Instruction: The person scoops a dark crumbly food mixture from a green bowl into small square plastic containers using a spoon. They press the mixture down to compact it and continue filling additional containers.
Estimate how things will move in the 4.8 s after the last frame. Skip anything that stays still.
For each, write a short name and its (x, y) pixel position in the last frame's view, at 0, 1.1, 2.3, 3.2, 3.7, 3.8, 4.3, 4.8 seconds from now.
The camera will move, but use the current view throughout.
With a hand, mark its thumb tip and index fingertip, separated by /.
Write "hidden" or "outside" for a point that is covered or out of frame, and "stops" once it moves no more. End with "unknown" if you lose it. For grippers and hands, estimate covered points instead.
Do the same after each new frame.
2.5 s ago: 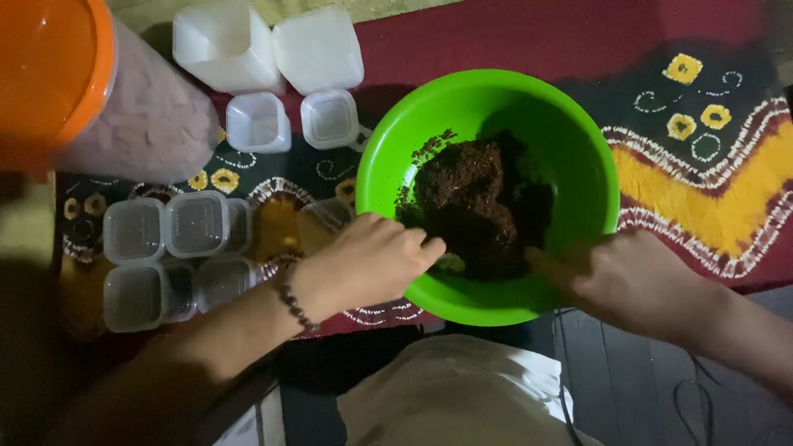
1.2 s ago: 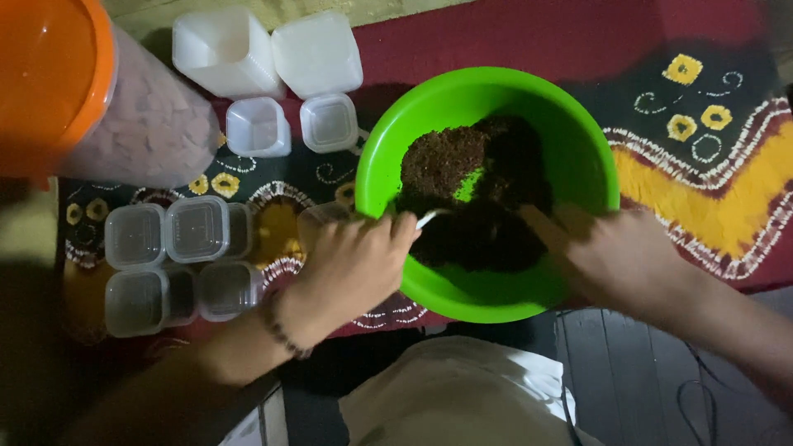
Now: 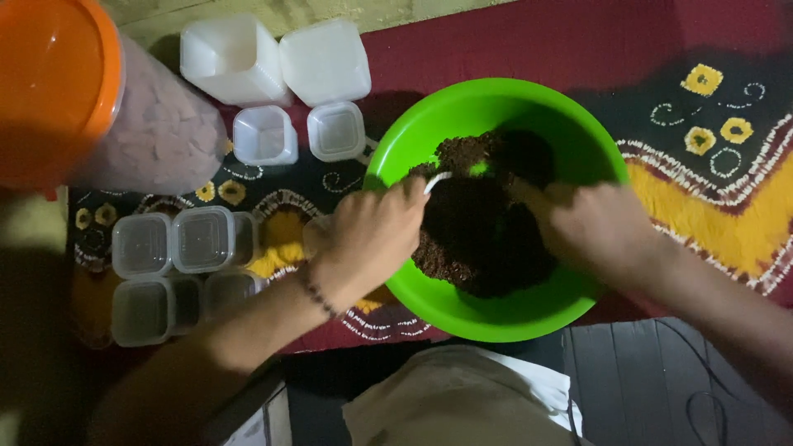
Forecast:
metal spoon: (435, 181) (417, 155) (442, 203) (441, 153) (439, 231) (441, 252) (427, 189) (422, 210)
metal spoon: (496, 181) hidden (523, 205) (523, 219) (523, 227) (518, 244) (536, 178) (522, 210)
left hand: (425, 193)/(412, 200) (406, 172)/(403, 167) (425, 221)/(419, 227) (417, 174)/(420, 170) (423, 250)/(423, 232) (428, 262)/(426, 252) (404, 204)/(408, 186) (420, 214)/(401, 214)
right hand: (562, 227)/(587, 252) (573, 144)/(578, 165) (562, 247)/(544, 206) (581, 159)/(591, 175) (568, 251)/(539, 224) (584, 279)/(597, 293) (585, 187)/(586, 192) (581, 240)/(544, 201)

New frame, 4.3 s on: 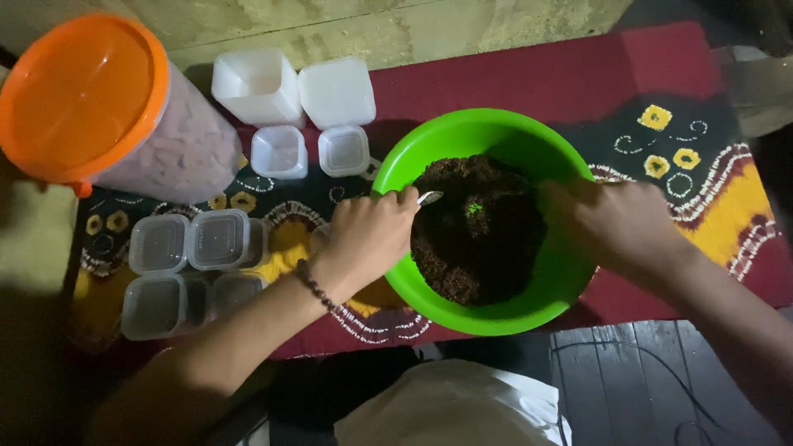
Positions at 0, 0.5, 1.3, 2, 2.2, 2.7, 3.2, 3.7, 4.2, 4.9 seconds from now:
metal spoon: (426, 198) (422, 215) (430, 212) (426, 211) (425, 210) (422, 212) (422, 213) (421, 210) (426, 233) (428, 235)
metal spoon: (520, 192) (509, 220) (475, 214) (477, 206) (466, 200) (466, 206) (463, 208) (470, 202) (485, 210) (473, 218)
left hand: (405, 211)/(409, 196) (420, 219)/(403, 219) (422, 199)/(410, 208) (416, 200)/(407, 204) (415, 199)/(406, 204) (411, 202)/(404, 204) (409, 201)/(401, 204) (409, 199)/(399, 205) (403, 254)/(404, 256) (413, 251)/(415, 252)
right hand: (562, 200)/(563, 204) (561, 247)/(528, 212) (506, 223)/(484, 214) (516, 213)/(499, 202) (506, 215)/(494, 204) (516, 221)/(513, 211) (500, 215)/(483, 200) (506, 215)/(497, 201) (525, 241)/(505, 224) (506, 238)/(484, 229)

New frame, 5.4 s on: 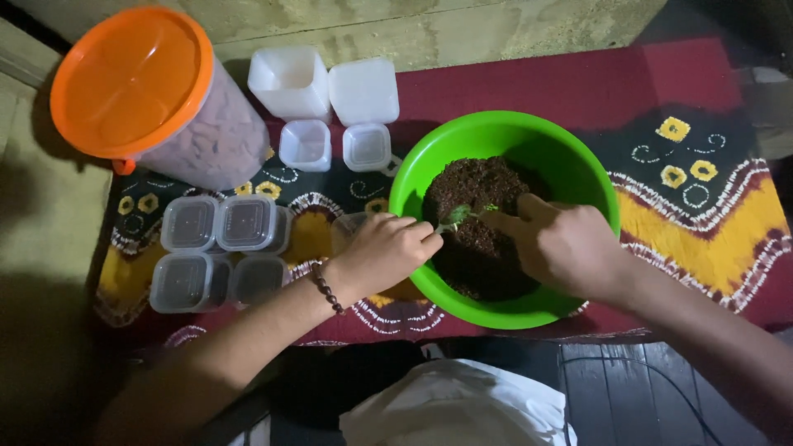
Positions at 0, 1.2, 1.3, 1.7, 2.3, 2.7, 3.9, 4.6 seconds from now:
metal spoon: (444, 228) (443, 225) (443, 225) (446, 215) (450, 157) (443, 162) (435, 170) (435, 170)
metal spoon: (476, 214) (484, 212) (477, 223) (497, 222) (569, 193) (546, 194) (510, 220) (543, 193)
small clear square plastic container: (353, 233) (353, 233) (353, 233) (353, 233) (353, 233) (353, 233) (347, 243) (423, 162)
left hand: (429, 242)/(428, 245) (426, 243)/(423, 245) (424, 245)/(422, 245) (438, 220)/(431, 225) (446, 150)/(429, 144) (441, 161)/(407, 131) (377, 258)/(326, 206) (455, 187)/(397, 110)
right hand: (525, 233)/(493, 219) (542, 260)/(550, 258) (530, 256)/(535, 257) (555, 239)/(525, 222) (586, 194)/(591, 206) (569, 201)/(570, 221) (520, 213)/(514, 199) (556, 163)/(554, 178)

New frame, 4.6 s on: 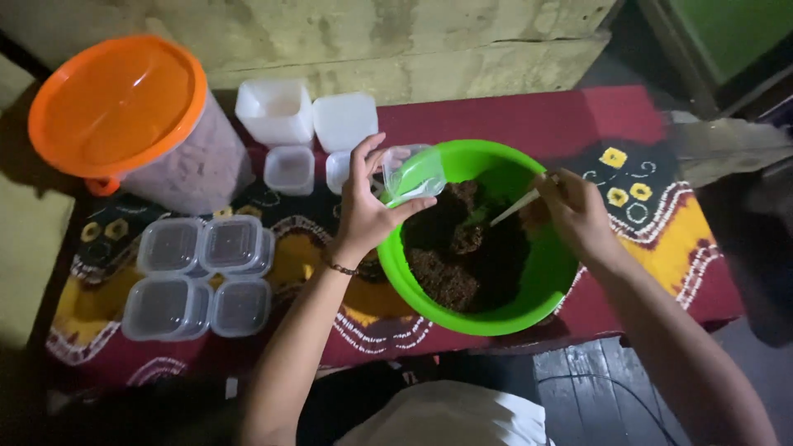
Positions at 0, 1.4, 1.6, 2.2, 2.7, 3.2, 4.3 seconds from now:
metal spoon: (511, 209) (508, 193) (503, 193) (504, 192) (506, 192) (503, 179) (458, 205)
small clear square plastic container: (413, 175) (404, 186) (403, 186) (401, 186) (399, 191) (408, 207) (409, 211)
left hand: (434, 204)/(380, 135) (428, 223)/(402, 157) (426, 222)/(400, 155) (427, 221)/(403, 157) (423, 226)/(399, 160) (427, 242)/(410, 180) (428, 247)/(409, 190)
right hand: (521, 182)/(519, 196) (549, 146)/(531, 173) (540, 149)/(527, 170) (527, 156)/(527, 178) (535, 150)/(527, 172) (556, 126)/(540, 149) (462, 198)/(474, 207)

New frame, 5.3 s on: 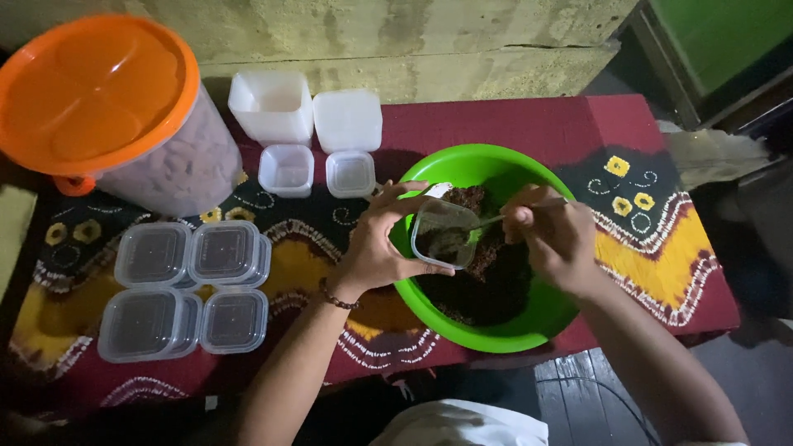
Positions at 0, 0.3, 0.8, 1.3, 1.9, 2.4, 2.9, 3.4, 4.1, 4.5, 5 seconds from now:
metal spoon: (489, 221) (488, 220) (482, 216) (497, 209) (503, 210) (498, 208) (482, 210) (474, 208) (487, 224) (478, 240) (476, 242)
small clear square plastic container: (445, 234) (444, 232) (442, 233) (442, 233) (441, 244) (428, 232) (424, 228) (422, 228) (429, 232) (425, 228) (422, 229)
left hand: (452, 274)/(441, 208) (448, 272)/(432, 202) (451, 268)/(433, 200) (451, 271)/(436, 196) (445, 283)/(435, 206) (405, 262)/(414, 193) (392, 235)/(420, 189) (388, 245)/(411, 191) (434, 271)/(421, 202) (449, 255)/(406, 207) (443, 247)/(394, 213)
right hand: (514, 210)/(508, 223) (510, 205)/(513, 216) (503, 203)/(510, 217) (524, 193)/(517, 206) (539, 189)/(523, 199) (542, 177)/(524, 182) (509, 190)/(501, 193) (496, 188)/(493, 191) (516, 227)/(522, 221) (478, 250)/(487, 242) (488, 249)/(494, 242)

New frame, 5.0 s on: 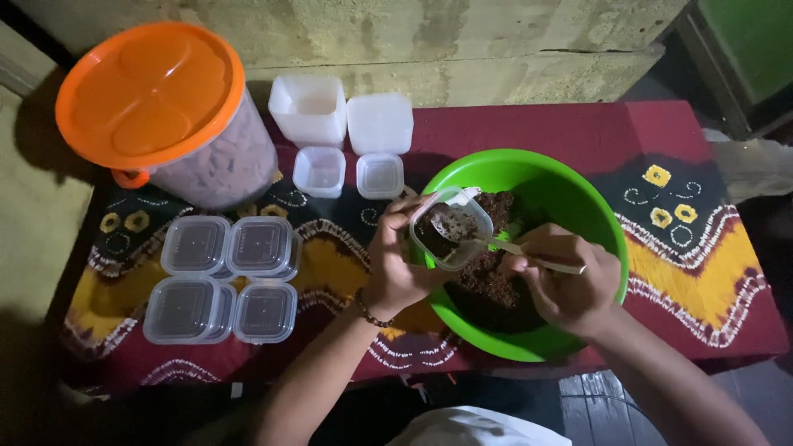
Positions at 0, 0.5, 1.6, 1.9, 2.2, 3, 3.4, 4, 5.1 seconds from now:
metal spoon: (506, 247) (505, 250) (511, 236) (523, 228) (516, 226) (594, 196) (572, 192) (542, 205) (562, 206)
small clear square plastic container: (451, 230) (455, 233) (462, 240) (463, 241) (463, 240) (449, 215) (446, 208) (450, 210) (452, 215)
left hand: (472, 250)/(424, 214) (474, 254)/(427, 216) (470, 265)/(442, 208) (464, 266)/(448, 203) (464, 265)/(448, 200) (449, 242)/(427, 187) (457, 236)/(426, 183) (464, 237)/(429, 184) (451, 247)/(431, 187)
right hand: (518, 254)/(525, 247) (516, 260)/(517, 256) (528, 232)/(527, 240) (544, 222)/(543, 229) (538, 220)/(536, 225) (649, 176)/(659, 184) (597, 190)/(584, 197) (557, 205)/(545, 207) (587, 188)/(570, 198)

